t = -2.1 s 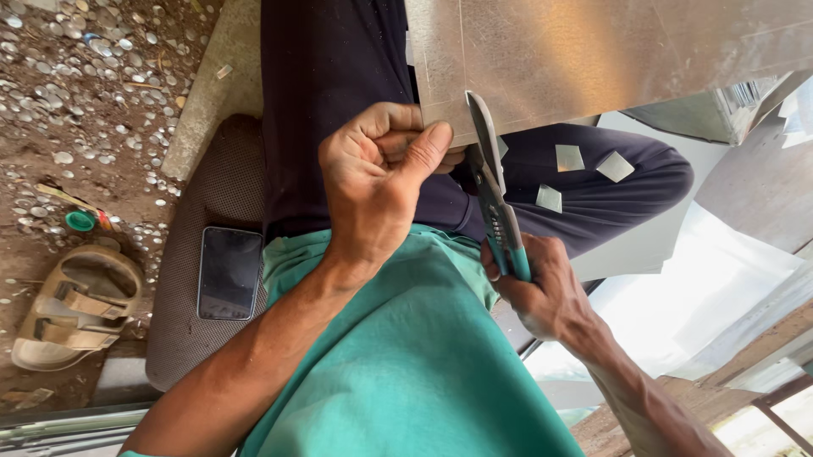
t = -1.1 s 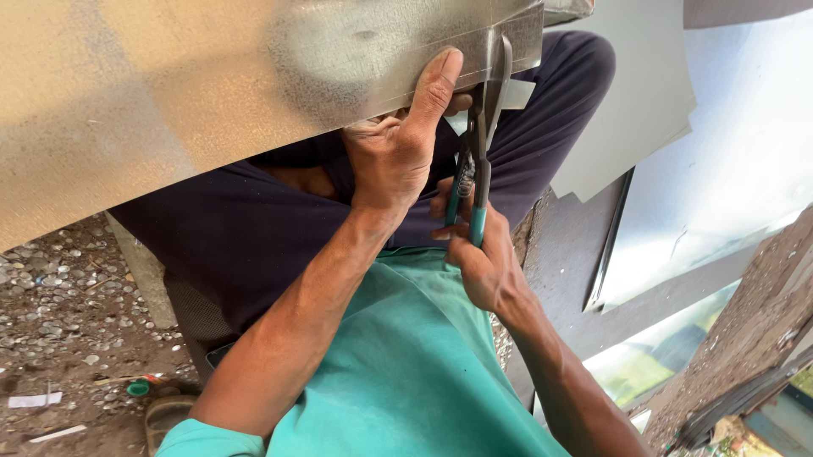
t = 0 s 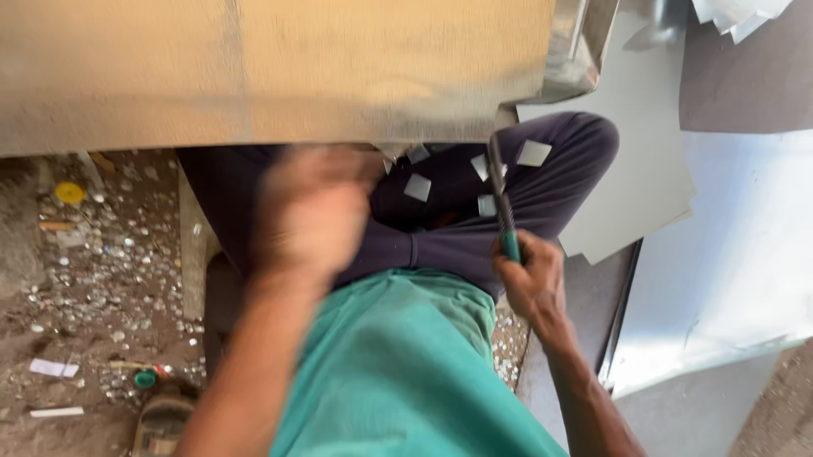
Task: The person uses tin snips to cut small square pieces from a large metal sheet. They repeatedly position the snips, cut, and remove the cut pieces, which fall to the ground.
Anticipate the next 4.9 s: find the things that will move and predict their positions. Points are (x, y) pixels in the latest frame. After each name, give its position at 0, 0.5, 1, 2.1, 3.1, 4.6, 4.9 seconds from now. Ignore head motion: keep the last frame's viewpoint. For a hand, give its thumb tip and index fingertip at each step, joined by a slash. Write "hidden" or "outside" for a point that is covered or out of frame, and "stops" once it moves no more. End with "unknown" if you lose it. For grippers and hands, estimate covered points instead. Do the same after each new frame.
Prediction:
tin snips with teal handles: (500, 201) (437, 205) (368, 217) (351, 193) (479, 223) (400, 235) (397, 225)
large shiny metal sheet: (280, 70) (379, 38) (353, 52) (348, 71) (328, 127) (391, 88) (380, 92)
left hand: (340, 147)/(346, 127) (234, 119)/(268, 125) (247, 191)/(227, 155) (224, 149)/(237, 158) (461, 174)/(458, 163) (292, 198)/(294, 188) (309, 196)/(311, 190)
right hand: (511, 261)/(504, 261) (452, 274)/(435, 277) (407, 304)/(363, 258) (390, 266)/(381, 262) (485, 307)/(463, 270) (431, 333)/(393, 297) (422, 315)/(385, 275)

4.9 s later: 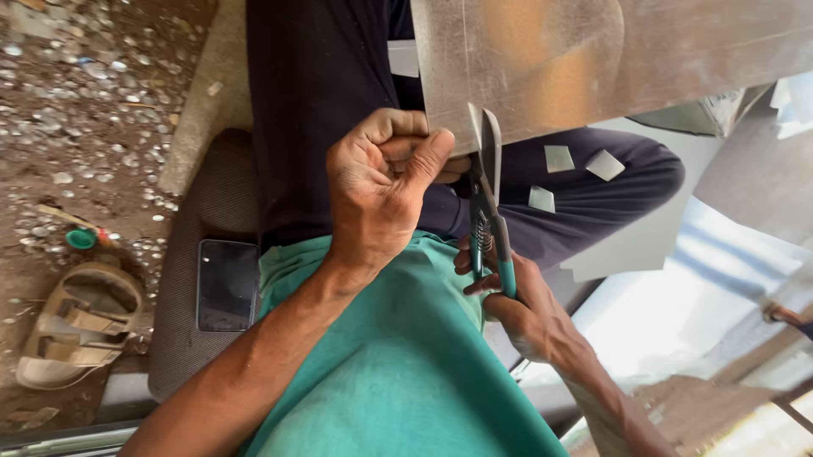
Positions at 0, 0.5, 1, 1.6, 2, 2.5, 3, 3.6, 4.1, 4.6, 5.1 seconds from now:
tin snips with teal handles: (488, 203) (493, 203) (568, 248) (587, 206) (574, 203) (610, 254) (504, 210) (541, 227) (535, 205) (484, 129) (475, 94)
large shiny metal sheet: (597, 57) (596, 68) (501, 34) (498, 53) (498, 47) outside outside hidden hidden hidden hidden
left hand: (441, 143)/(437, 136) (445, 143)/(441, 140) (607, 139)/(606, 144) (628, 156)/(630, 139) (641, 150)/(638, 140) (633, 200)/(633, 161) (700, 169)/(737, 88) unknown
right hand: (492, 305)/(453, 250) (496, 290)/(495, 289) (525, 312)/(523, 258) (537, 288)/(536, 228) (527, 261)/(520, 252) (558, 283)/(552, 278) (481, 281)/(474, 277) (507, 280)/(499, 271) (518, 266)/(506, 252) (470, 248)/(436, 183) (468, 213)/(440, 166)

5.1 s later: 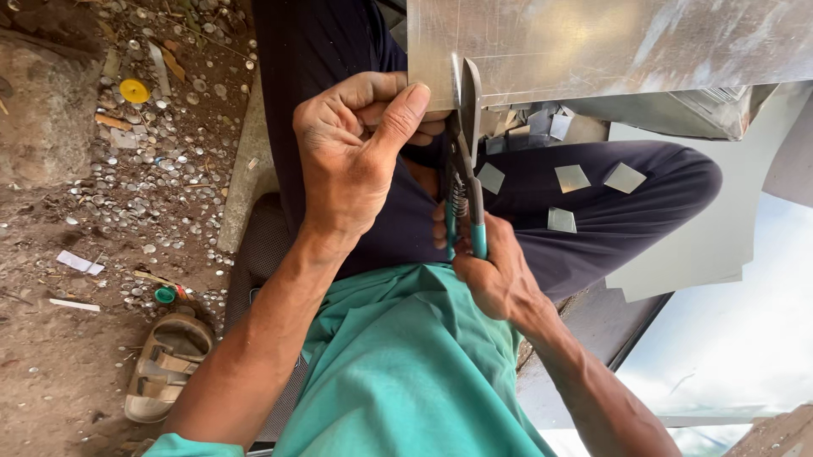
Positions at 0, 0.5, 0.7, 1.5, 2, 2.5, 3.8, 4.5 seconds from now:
tin snips with teal handles: (465, 165) (494, 207) (524, 269) (596, 277) (604, 288) (593, 275) (562, 274) (549, 265)
large metal sheet with white stain: (603, 46) (665, 96) (566, 117) (591, 68) (653, 134) (646, 169) (607, 150) (695, 209)
left hand: (420, 96)/(428, 95) (484, 9)/(478, 69) (486, 134)/(480, 190) (412, 316)/(418, 274) (682, 233)/(680, 234) (668, 243)/(668, 233) (601, 200)/(605, 167) (572, 208)/(570, 200)
right hand: (468, 265)/(442, 225) (498, 285)/(482, 272) (545, 346)/(515, 296) (553, 341)/(539, 294) (573, 359)/(559, 303) (570, 350)/(559, 291) (560, 338)/(555, 338) (536, 353)/(512, 301)

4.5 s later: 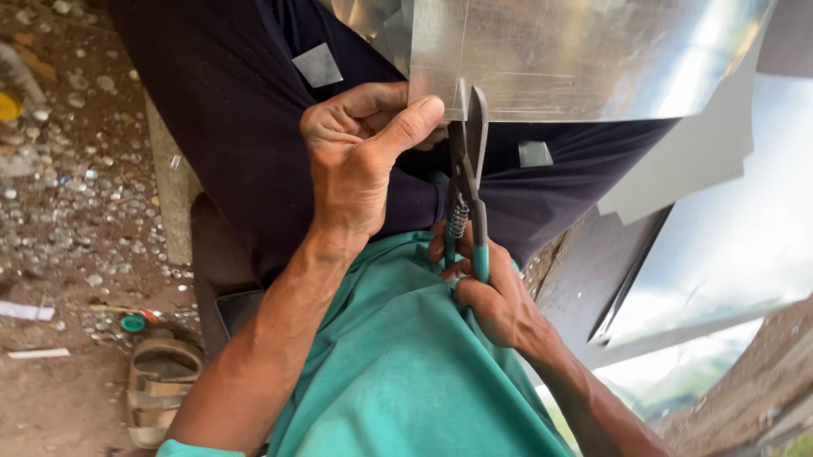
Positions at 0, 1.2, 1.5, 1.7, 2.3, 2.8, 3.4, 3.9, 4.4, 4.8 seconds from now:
tin snips with teal handles: (466, 188) (495, 235) (551, 269) (565, 264) (498, 194) (500, 184) (520, 191) (499, 231) (503, 175) (503, 175)
large metal sheet with white stain: (584, 57) (531, 64) (729, 1) outside outside (455, 35) outside hidden hidden hidden
left hand: (428, 107)/(428, 98) (441, 90)/(425, 159) (553, 179)/(557, 141) (514, 270)/(523, 193) (581, 119)/(573, 100) (568, 117)/(563, 90) (563, 92)/(527, 43) (454, 111)/(453, 79) (544, 111)/(545, 94) (570, 205)/(501, 202)
right hand: (466, 294)/(436, 241) (515, 319)/(479, 267) (521, 347)/(504, 282) (538, 321)/(520, 259) (484, 289)/(470, 224) (492, 272)/(476, 226) (527, 257)/(523, 253) (517, 259)/(515, 246) (669, 191)/(746, 140) (656, 144)/(665, 115)

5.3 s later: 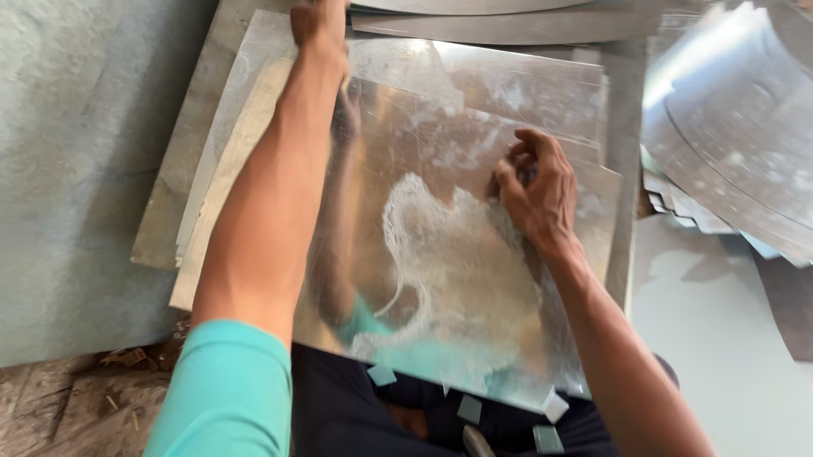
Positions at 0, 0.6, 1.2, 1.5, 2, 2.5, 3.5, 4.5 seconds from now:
tin snips with teal handles: (480, 446) (480, 446) (480, 446) (480, 446) outside outside outside (481, 451)
large metal sheet with white stain: (406, 235) (431, 250) (414, 221) (370, 247) (421, 301) (447, 315) (447, 315) (424, 336)
left hand: (361, 21)/(341, 27) (313, 118)/(293, 98) (256, 214)/(228, 192) (219, 287)/(229, 296) (337, 337)/(348, 343) (389, 367)/(402, 332) (533, 386)/(569, 374) (365, 371)/(374, 368)
right hand: (511, 161)/(522, 128) (512, 199)/(510, 164) (501, 309)/(502, 258) (529, 419)/(531, 404) outside outside outside outside

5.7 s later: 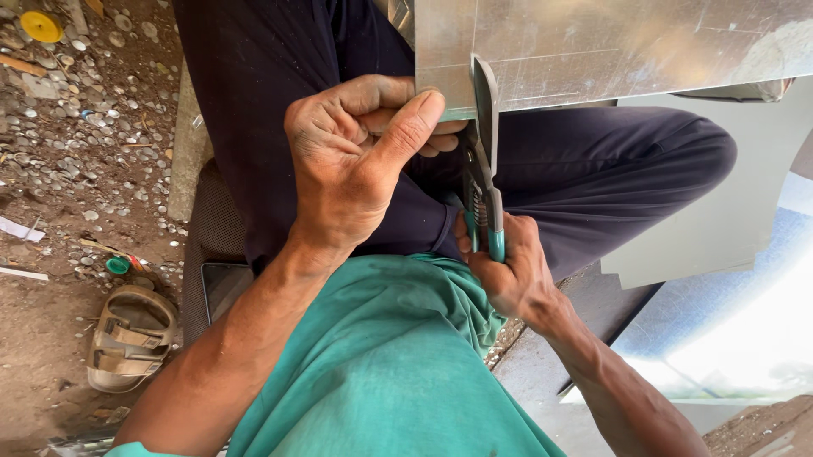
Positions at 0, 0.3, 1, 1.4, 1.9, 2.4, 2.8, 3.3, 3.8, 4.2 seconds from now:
tin snips with teal handles: (484, 165) (487, 162) (539, 199) (527, 197) (564, 241) (508, 219) (510, 179) (516, 180) (574, 236) (573, 211)
large metal sheet with white stain: (597, 51) (646, 53) (621, 78) (633, 84) (523, 61) (663, 83) (629, 79) (639, 87) (613, 48) (596, 72)
small square metal piece: hidden hidden (648, 145) (645, 141) (620, 151) hidden hidden hidden hidden hidden
left hand: (427, 107)/(434, 107) outside (591, 144)/(588, 132) (593, 138)/(593, 127) (615, 159)/(594, 135) (469, 99)/(474, 108) (483, 114)/(484, 106) (490, 65)/(480, 96) (623, 149)/(619, 149) (596, 159)/(595, 145)
right hand: (490, 262)/(469, 242) (486, 254)/(474, 247) (502, 289)/(492, 223) (497, 274)/(487, 256) (534, 288)/(528, 284) (499, 304)/(482, 278) (494, 278)/(475, 218) (509, 264)/(499, 260) (528, 313)/(517, 257) (528, 288)/(530, 225)

